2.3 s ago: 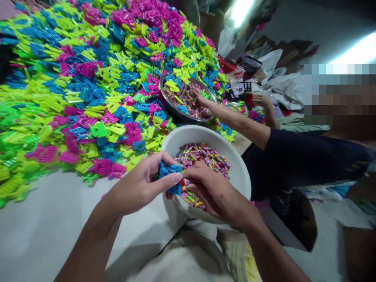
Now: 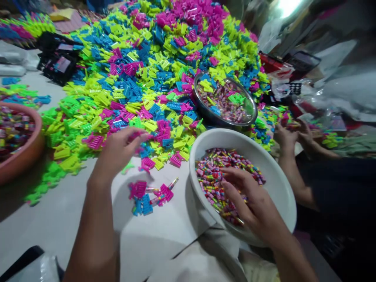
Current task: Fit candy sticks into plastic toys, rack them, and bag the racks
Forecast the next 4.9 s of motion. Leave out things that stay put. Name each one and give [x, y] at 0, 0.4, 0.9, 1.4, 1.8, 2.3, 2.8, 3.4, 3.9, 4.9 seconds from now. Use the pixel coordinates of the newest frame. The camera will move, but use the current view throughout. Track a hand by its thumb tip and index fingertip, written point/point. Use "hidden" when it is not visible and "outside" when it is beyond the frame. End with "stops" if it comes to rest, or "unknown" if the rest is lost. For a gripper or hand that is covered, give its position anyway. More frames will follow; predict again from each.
pink plastic toy: [136, 139] [210, 165] [218, 168] [216, 173] [212, 174] [221, 173] [216, 161] [221, 163] [216, 165] [213, 164]
wrapped candy stick: [223, 179] [216, 176] [222, 181] [218, 186] [219, 181] [219, 174] [219, 169] [220, 168] hidden hidden
left hand: [149, 136]/[148, 138] [215, 159]/[209, 160] [227, 167]/[223, 166] [229, 172]/[222, 174] [214, 178]/[220, 177] [220, 182]/[222, 183] [224, 162]/[219, 146] [224, 162]/[230, 158] [222, 160]/[228, 158] [225, 165]/[223, 162]
right hand: [225, 185]/[219, 176] [223, 180]/[213, 172] [227, 184]/[221, 173] [226, 186]/[220, 183] [221, 183]/[215, 175] [234, 176]/[228, 178] [227, 178]/[227, 173] [227, 174]/[226, 171] [227, 170]/[224, 167] [223, 174]/[214, 170]

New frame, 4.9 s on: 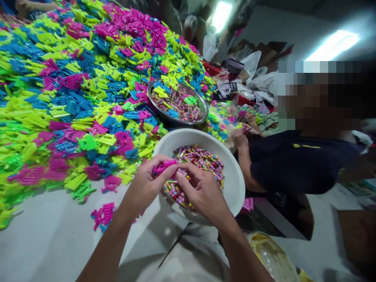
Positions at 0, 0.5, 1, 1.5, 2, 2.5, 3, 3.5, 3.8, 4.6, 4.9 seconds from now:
pink plastic toy: [165, 167] [169, 173] [132, 212] [136, 217] stops
pink plastic toy: [111, 184] [111, 184] [111, 184] [115, 180] [113, 168] [155, 169] [155, 172] [92, 218] stops
blue plastic toy: hidden hidden hidden hidden [112, 183] [112, 183] [112, 183] [120, 181] [129, 177] [138, 163] [147, 166]
left hand: [175, 165]/[175, 162] [180, 175]/[185, 172] [121, 163]/[118, 173] [120, 183]/[109, 178] [122, 169]/[118, 168] [166, 174]/[168, 166] [167, 175]/[171, 168] [120, 183]/[112, 184] [126, 181]/[125, 175] [148, 166]/[143, 157] [155, 167]/[153, 155]
right hand: [176, 173]/[170, 171] [180, 176]/[178, 176] [142, 211]/[142, 211] [175, 182]/[174, 181] [176, 178]/[174, 178] [177, 178]/[173, 170] [175, 173]/[171, 170] [168, 184]/[164, 182] [171, 192]/[172, 195] [181, 182]/[173, 185] [182, 175]/[179, 177]

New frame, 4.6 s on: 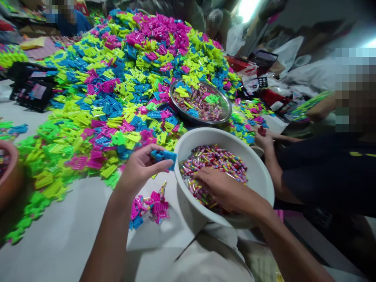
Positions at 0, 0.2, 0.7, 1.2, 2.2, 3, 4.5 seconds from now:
blue plastic toy: [164, 158] [172, 162] [181, 163] [181, 162] [147, 187] stops
pink plastic toy: [128, 166] [128, 166] [128, 166] [128, 166] [128, 168] [154, 159] [160, 152]
wrapped candy stick: hidden hidden [196, 164] [196, 159] [158, 180] stops
wrapped candy stick: hidden hidden hidden hidden hidden [198, 156] [183, 154]
left hand: [173, 162]/[167, 154] [180, 163]/[177, 152] [193, 166]/[191, 158] [193, 163]/[193, 156] [130, 171]/[125, 167] [164, 161]/[154, 156] [177, 152]/[179, 148]
right hand: [201, 181]/[194, 184] [204, 174]/[201, 176] [203, 173]/[194, 163] [201, 166]/[196, 158] [195, 183]/[194, 188] [196, 164]/[200, 166] [187, 158]/[178, 153]

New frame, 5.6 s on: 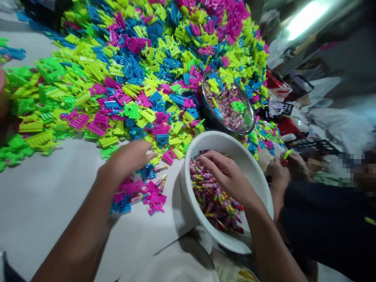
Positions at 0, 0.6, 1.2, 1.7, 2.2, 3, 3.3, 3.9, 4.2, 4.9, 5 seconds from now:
yellow plastic toy: [154, 157] [155, 152] [182, 146] [184, 144] [192, 145] [193, 150] [187, 161] hidden hidden hidden hidden
pink plastic toy: [169, 157] [169, 157] [169, 157] hidden hidden hidden hidden [171, 164] [168, 162] [183, 142] [185, 142]
wrapped candy stick: hidden hidden [200, 157] [198, 153] [201, 152] [204, 157] [198, 162] hidden hidden [165, 176] [165, 176]
left hand: [158, 153]/[150, 157] [159, 156]/[156, 155] [194, 155]/[191, 145] [194, 140]/[189, 136] [198, 146]/[201, 143] [202, 151]/[202, 147] [183, 136]/[185, 141] [168, 166]/[170, 164] [165, 166]/[168, 164] [192, 143]/[187, 137] [195, 143]/[189, 138]
right hand: [201, 160]/[195, 165] [201, 176]/[196, 175] [203, 165]/[201, 163] [204, 158]/[193, 152] [203, 157]/[193, 145] [208, 158]/[196, 156] [200, 161]/[196, 168] [192, 173]/[189, 169] [189, 173]/[187, 168] [216, 146]/[205, 145] [216, 150]/[207, 145]

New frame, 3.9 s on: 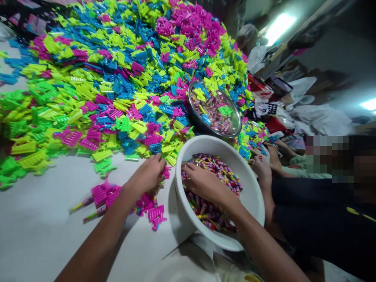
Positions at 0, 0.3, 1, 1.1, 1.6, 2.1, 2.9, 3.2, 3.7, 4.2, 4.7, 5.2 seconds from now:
pink plastic toy: [165, 172] [162, 170] [173, 151] [174, 151] [182, 160] [179, 164] [179, 162] [181, 168] [173, 156] [181, 154] [188, 167] [198, 192]
wrapped candy stick: hidden hidden [196, 152] [193, 155] [193, 161] [190, 166] [193, 169] [194, 178] [193, 167] [192, 158] [202, 164] [191, 188]
left hand: [162, 174]/[164, 172] [159, 174]/[162, 173] [179, 152]/[175, 146] [181, 152]/[177, 147] [186, 161]/[185, 158] [189, 164]/[185, 165] [189, 167]/[187, 167] [175, 158]/[182, 155] [181, 153]/[177, 153] [188, 156]/[187, 149] [193, 166]/[197, 157] [195, 183]/[200, 169]
right hand: [185, 180]/[182, 176] [183, 179]/[181, 175] [202, 152]/[193, 152] [201, 156]/[193, 153] [197, 159]/[190, 163] [193, 165]/[189, 171] [185, 172]/[188, 172] [187, 178]/[184, 175] [194, 170]/[187, 160] [190, 163]/[189, 156] [198, 167]/[192, 162] [202, 186]/[194, 175]

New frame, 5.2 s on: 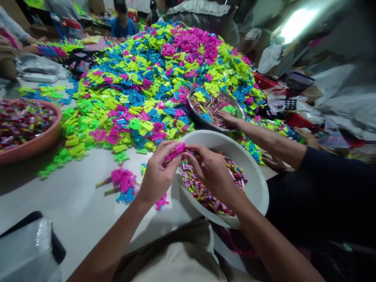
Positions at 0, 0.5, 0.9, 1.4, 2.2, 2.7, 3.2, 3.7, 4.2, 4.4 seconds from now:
pink plastic toy: [175, 152] [145, 185] [145, 188] [149, 197] [155, 230] [145, 233] [153, 230] [143, 216] [148, 212] [147, 211]
wrapped candy stick: [178, 159] [163, 178] [162, 180] [161, 193] [170, 218] [167, 231] [164, 224] [161, 218] [163, 214] [163, 213]
left hand: [181, 155]/[185, 145] [150, 185]/[155, 175] [151, 188]/[154, 179] [153, 199]/[154, 187] [157, 226]/[165, 219] [151, 241]/[161, 239] [154, 250]/[163, 234] [152, 221]/[147, 217] [156, 216]/[150, 211] [155, 216]/[150, 211]
right hand: [185, 155]/[182, 151] [154, 185]/[148, 180] [154, 186]/[149, 184] [161, 199]/[153, 189] [167, 228]/[162, 218] [160, 234]/[159, 228] [157, 225]/[162, 236] [151, 222]/[152, 228] [155, 218]/[157, 222] [154, 214]/[157, 221]

